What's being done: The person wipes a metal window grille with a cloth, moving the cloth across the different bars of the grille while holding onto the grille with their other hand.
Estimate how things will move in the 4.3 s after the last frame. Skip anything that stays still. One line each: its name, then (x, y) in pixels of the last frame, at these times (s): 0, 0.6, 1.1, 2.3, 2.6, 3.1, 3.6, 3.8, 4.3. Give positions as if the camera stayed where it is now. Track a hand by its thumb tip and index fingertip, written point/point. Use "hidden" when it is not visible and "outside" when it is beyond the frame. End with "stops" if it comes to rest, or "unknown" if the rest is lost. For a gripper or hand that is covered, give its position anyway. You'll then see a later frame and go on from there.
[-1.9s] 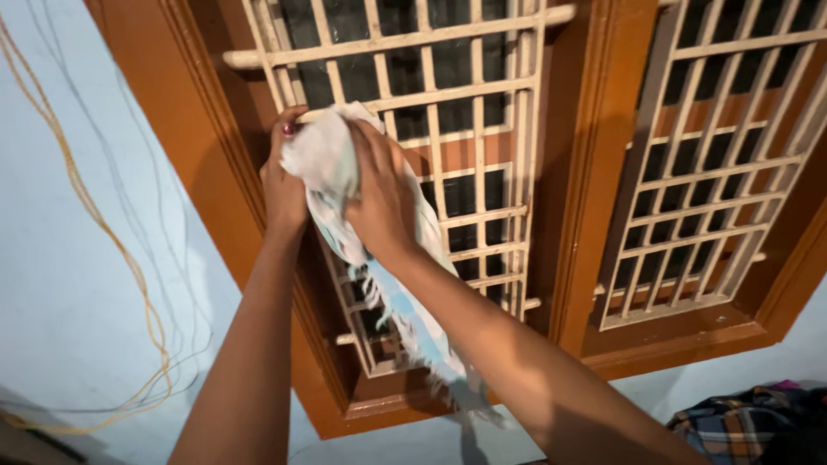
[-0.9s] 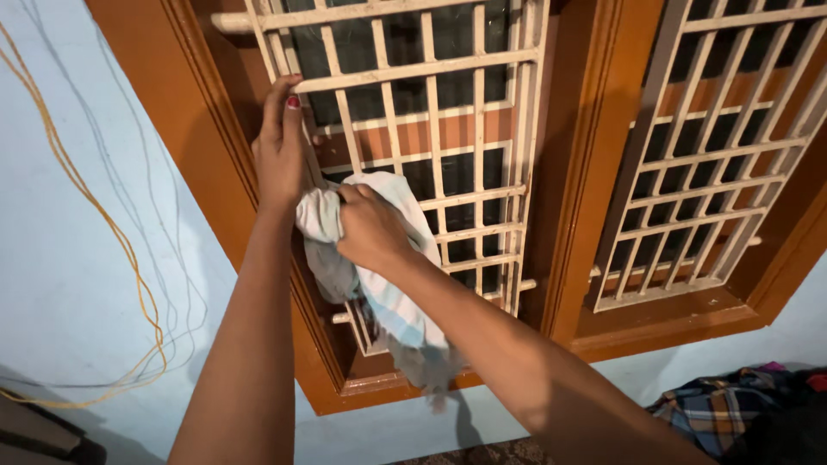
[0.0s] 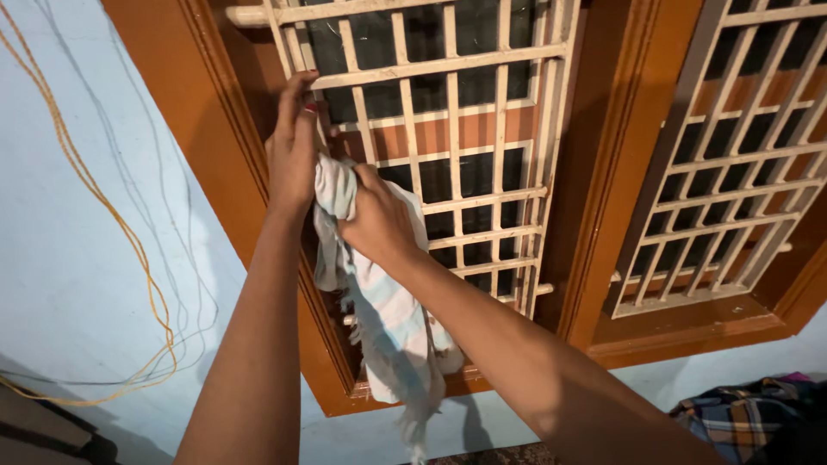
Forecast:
white and blue checked cloth: (381, 284) (399, 275) (365, 221) (394, 298) (414, 301) (397, 207) (398, 260) (403, 269) (441, 280)
left hand: (302, 107)/(311, 76) (301, 101)/(308, 73) (281, 109)/(302, 108) (318, 122)/(301, 73) (314, 123)/(295, 71) (318, 128)/(302, 74) (317, 131)/(302, 70) (316, 126)/(301, 70) (314, 135)/(300, 78)
right hand: (339, 212)/(342, 173) (324, 183)/(338, 132) (325, 131)/(316, 76) (364, 251)/(355, 234) (383, 224)/(352, 193) (366, 150)/(355, 102) (375, 205)/(363, 153) (384, 215)/(372, 181) (405, 192)/(382, 141)

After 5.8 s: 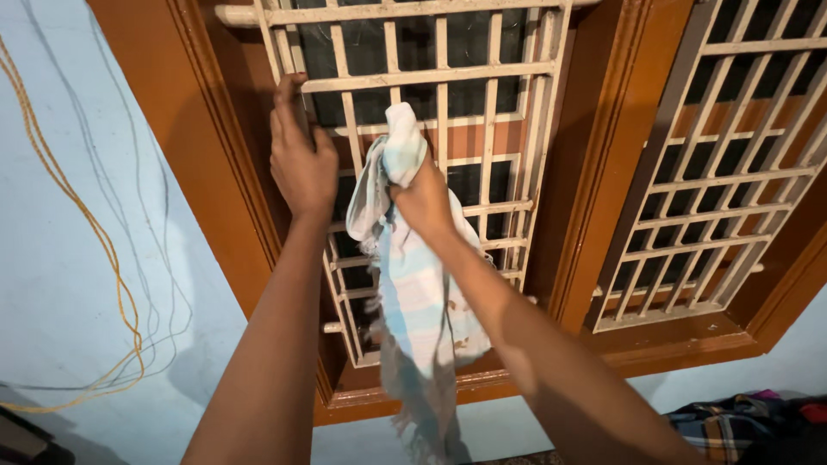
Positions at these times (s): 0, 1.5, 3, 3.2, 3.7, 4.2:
white and blue checked cloth: (413, 271) (349, 263) (388, 295) (384, 297) (377, 261) (376, 282)
left hand: (314, 133)/(288, 71) (331, 113)/(293, 71) (319, 98)/(301, 86) (315, 100)/(299, 86) (332, 82)/(303, 83) (316, 86)/(299, 86)
right hand: (394, 186)/(407, 145) (314, 129)/(307, 113) (266, 226)/(244, 202) (283, 269)/(260, 248) (290, 165)/(287, 135) (296, 206)/(306, 172)

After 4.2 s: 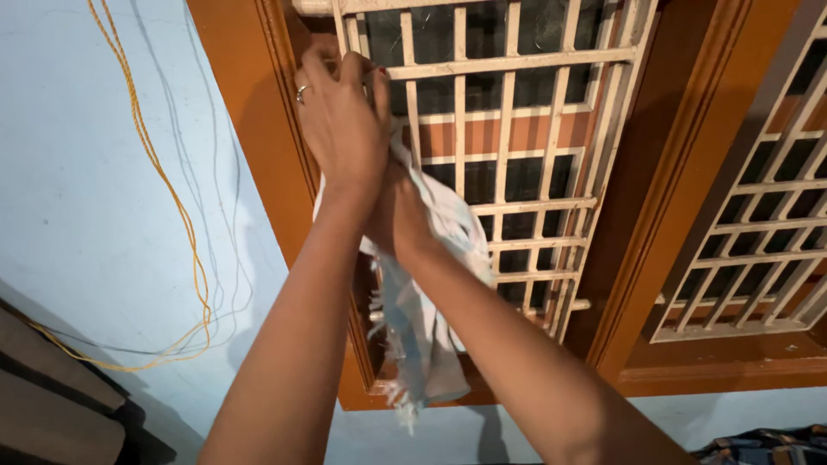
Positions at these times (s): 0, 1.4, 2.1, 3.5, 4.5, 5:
white and blue checked cloth: (424, 278) (430, 252) (427, 290) (449, 276) (389, 231) (400, 233)
left hand: (378, 70)/(360, 70) (372, 62)/(361, 65) (366, 68)/(351, 61) (361, 73)/(349, 67) (365, 72)/(361, 69) (369, 79)/(363, 73)
right hand: (349, 195)/(359, 160) (375, 176)/(378, 120) (396, 234)/(386, 209) (408, 207)/(422, 181) (380, 120)/(365, 116) (378, 120)/(363, 127)

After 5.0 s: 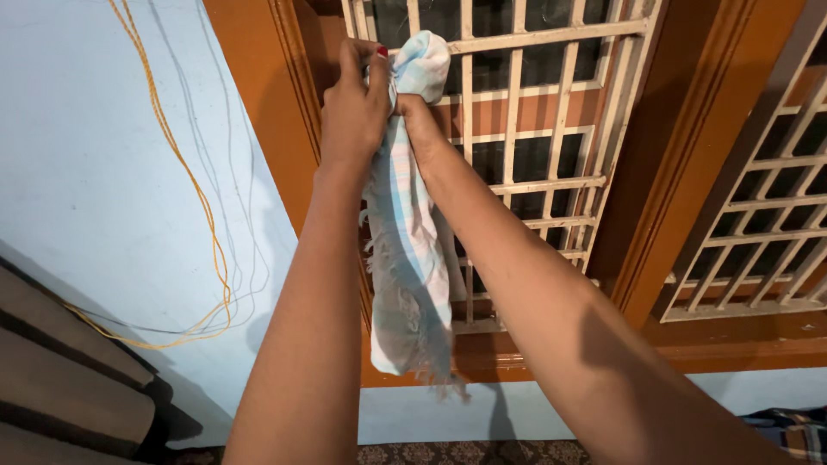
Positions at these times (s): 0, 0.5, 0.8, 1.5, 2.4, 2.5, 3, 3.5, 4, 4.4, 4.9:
white and blue checked cloth: (411, 213) (410, 227) (408, 208) (393, 250) (448, 234) (463, 200) (485, 216) (496, 267) (479, 183) (494, 228) (493, 255)
left hand: (378, 59)/(372, 54) (381, 53)/(369, 48) (381, 58)/(371, 49) (385, 54)/(373, 45) (378, 63)/(362, 45) (380, 60)/(360, 42) (377, 68)/(359, 41) (377, 80)/(361, 39) (373, 84)/(353, 43) stops
right hand: (388, 101)/(373, 109) (391, 128)/(369, 136) (393, 90)/(375, 97) (376, 128)/(377, 112) (405, 149)/(459, 75) (408, 117)/(473, 21) (420, 192)/(425, 134) (435, 222)/(435, 171) (433, 129)/(476, 34) (450, 179)/(478, 120) (456, 183)/(478, 159)

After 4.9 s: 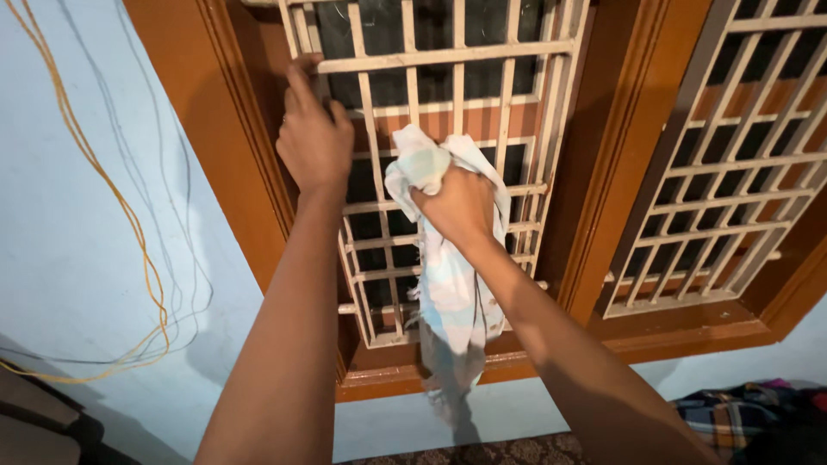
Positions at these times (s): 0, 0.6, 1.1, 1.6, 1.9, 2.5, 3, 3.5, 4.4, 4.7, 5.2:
white and blue checked cloth: (450, 258) (443, 220) (458, 225) (479, 218) (528, 210) (511, 256) (509, 266) (474, 191) (519, 182) (529, 125) (532, 146)
right hand: (412, 190)/(432, 167) (423, 144)/(475, 88) (444, 139)/(454, 108) (469, 150)/(521, 97) (455, 137)/(522, 61) (491, 170)/(517, 144) (494, 234)/(496, 166) (472, 106)/(511, 42) (540, 92)/(592, 36) (531, 4)/outside (514, 36)/outside

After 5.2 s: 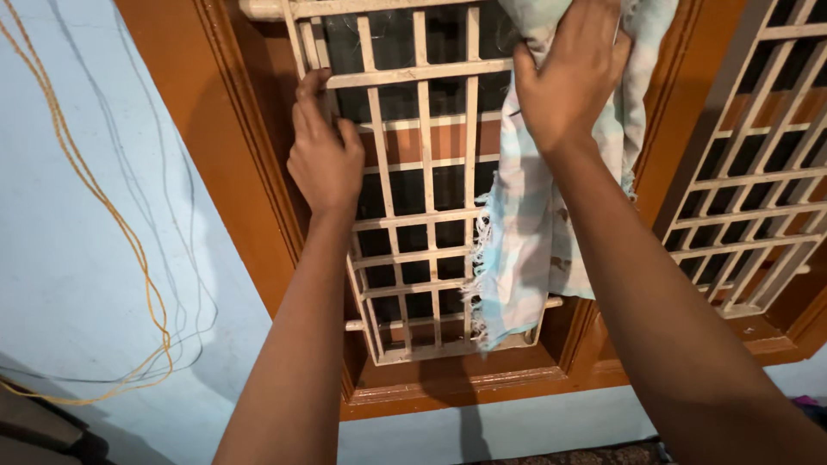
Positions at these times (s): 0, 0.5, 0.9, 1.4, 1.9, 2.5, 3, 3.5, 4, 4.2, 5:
white and blue checked cloth: (543, 161) (546, 196) (531, 236) (528, 346) (538, 215) (545, 199) (542, 240) (555, 217) (546, 175) (551, 182) (564, 216)
right hand: (522, 54)/outside (549, 150)/(579, 78) (538, 195)/(582, 129) (527, 294)/(551, 270) (586, 101)/(587, 97) (556, 100)/(583, 82) (551, 157)/(570, 147) (568, 59)/(620, 39) (577, 35)/(641, 11) (567, 61)/(611, 41) (567, 118)/(598, 90)

